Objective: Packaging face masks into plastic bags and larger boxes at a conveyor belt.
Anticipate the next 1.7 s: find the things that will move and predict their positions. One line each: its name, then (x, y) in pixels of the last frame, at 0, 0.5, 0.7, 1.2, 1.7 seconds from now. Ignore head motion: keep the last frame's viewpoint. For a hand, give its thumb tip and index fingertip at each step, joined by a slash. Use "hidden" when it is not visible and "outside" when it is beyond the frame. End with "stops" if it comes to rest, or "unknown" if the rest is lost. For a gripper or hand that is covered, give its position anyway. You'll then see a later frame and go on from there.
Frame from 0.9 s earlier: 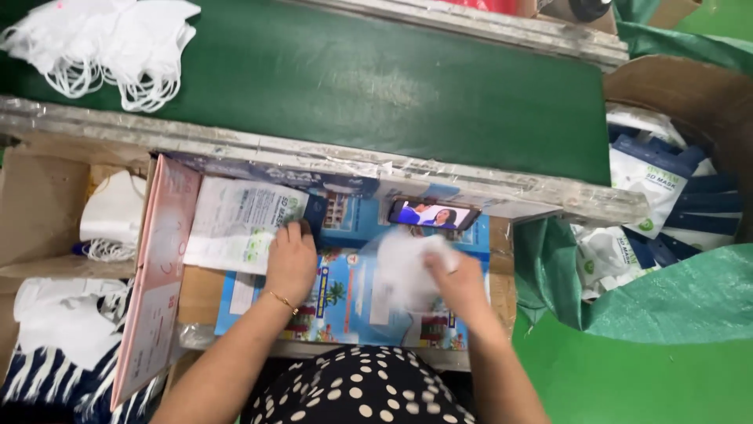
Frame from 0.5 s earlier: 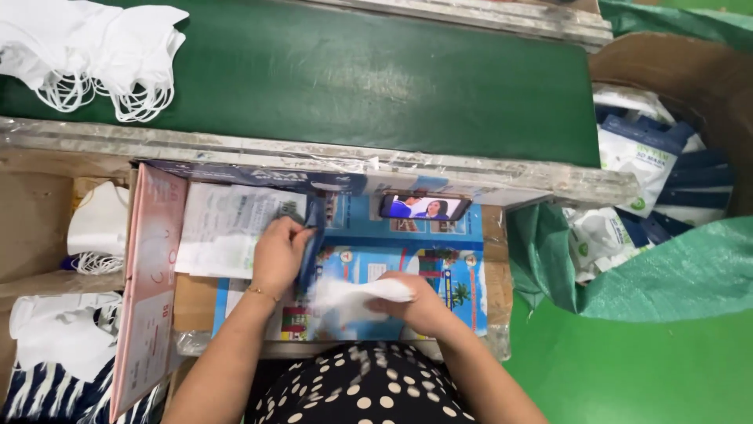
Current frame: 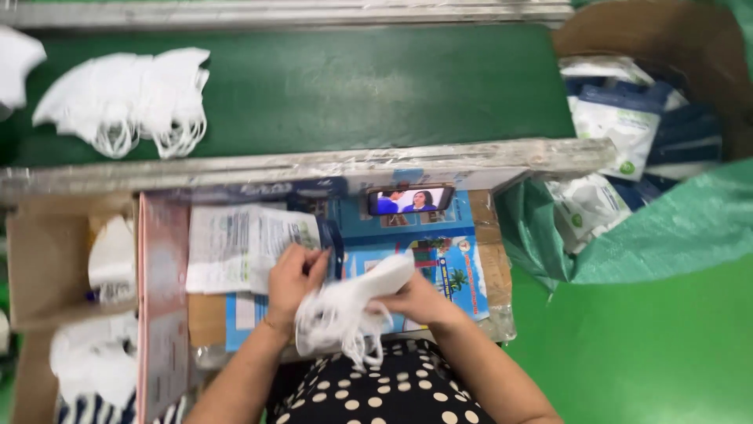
stack of white face masks: (351, 303) (372, 251) (359, 260) hidden hidden
white plastic mask bag with blue top: (271, 247) (327, 246) (295, 259) (325, 324) (335, 318)
left hand: (327, 264)/(315, 263) (347, 272)/(337, 275) (337, 272)/(330, 271) (323, 281)/(323, 279) (333, 284)/(328, 277)
right hand: (367, 296)/(365, 271) (360, 262)/(370, 249) (353, 285)/(348, 273) (352, 316)/(343, 306) (353, 277)/(351, 269)

